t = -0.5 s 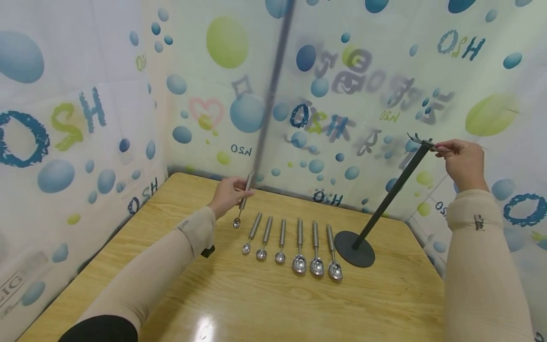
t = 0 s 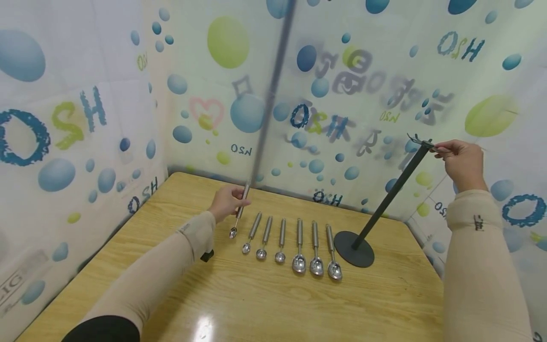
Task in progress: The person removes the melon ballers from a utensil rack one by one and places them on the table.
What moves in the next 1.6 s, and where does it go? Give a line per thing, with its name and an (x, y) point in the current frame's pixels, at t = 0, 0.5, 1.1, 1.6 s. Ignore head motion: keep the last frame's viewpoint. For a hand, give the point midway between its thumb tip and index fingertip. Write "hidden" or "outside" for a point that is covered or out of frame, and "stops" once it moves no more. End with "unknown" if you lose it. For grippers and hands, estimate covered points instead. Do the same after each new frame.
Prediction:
small steel melon baller: (240, 211) (238, 221) (238, 226) hidden
left hand: (244, 199) (241, 208) (240, 216) unknown

